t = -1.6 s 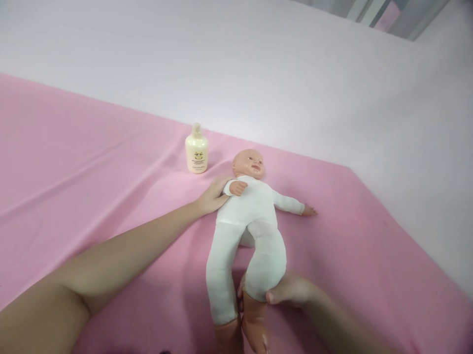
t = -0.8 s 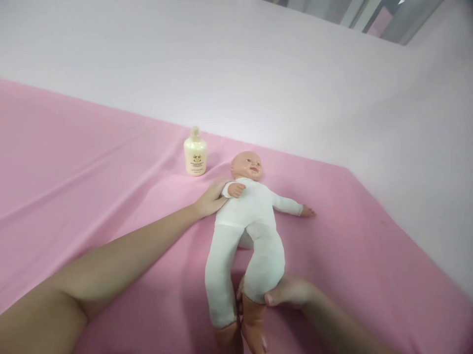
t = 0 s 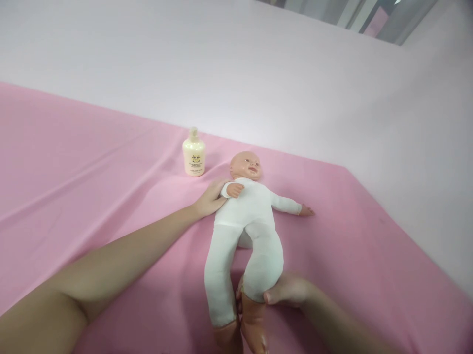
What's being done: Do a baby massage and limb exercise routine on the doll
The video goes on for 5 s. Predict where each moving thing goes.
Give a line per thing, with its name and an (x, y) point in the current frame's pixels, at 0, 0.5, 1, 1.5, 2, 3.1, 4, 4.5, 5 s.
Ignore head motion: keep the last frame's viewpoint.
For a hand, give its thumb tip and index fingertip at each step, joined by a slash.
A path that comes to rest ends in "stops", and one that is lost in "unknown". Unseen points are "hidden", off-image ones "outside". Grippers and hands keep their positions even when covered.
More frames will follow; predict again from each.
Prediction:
left hand: (234, 195)/(238, 186) (234, 195)/(238, 186) (234, 195)/(238, 185) (234, 195)/(238, 185) (233, 195)/(238, 186) (233, 195)/(238, 184) (230, 200)/(240, 191) (223, 185)/(226, 178) (212, 175)/(211, 169)
right hand: (268, 307)/(239, 296) (268, 307)/(239, 296) (269, 307)/(239, 298) (268, 307)/(243, 301) (268, 307)/(243, 301) (268, 306)/(239, 299) (276, 254)/(249, 285) (282, 274)/(255, 305) outside/(255, 336)

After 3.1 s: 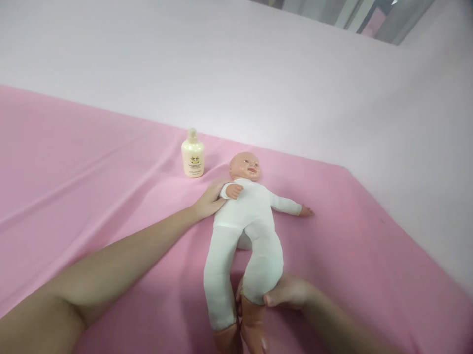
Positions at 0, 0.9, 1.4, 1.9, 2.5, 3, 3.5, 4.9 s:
left hand: (232, 196)/(237, 185) (230, 201)/(240, 192) (223, 185)/(225, 179) (211, 176)/(210, 170) (228, 197)/(240, 190) (211, 174)/(207, 168) (229, 198)/(239, 190) (226, 192)/(231, 183)
right hand: (268, 308)/(239, 302) (276, 255)/(249, 287) (282, 276)/(255, 307) outside/(255, 338) (280, 250)/(257, 262) outside/(262, 347) (276, 289)/(251, 293) (306, 294)/(271, 311)

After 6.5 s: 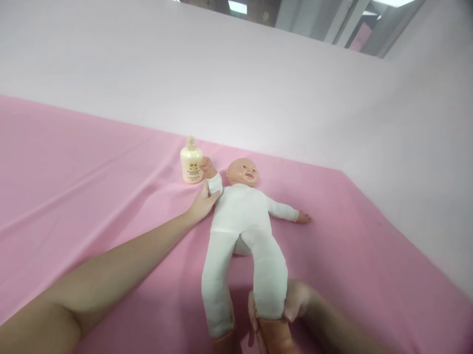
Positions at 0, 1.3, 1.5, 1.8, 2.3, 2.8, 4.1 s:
left hand: (221, 190)/(218, 179) (229, 197)/(232, 190) stops
right hand: (294, 327)/(253, 327) (281, 304)/(250, 315) (286, 288)/(252, 312) (282, 288)/(250, 307) (279, 304)/(237, 305) (276, 312)/(245, 316) (273, 315)/(243, 323)

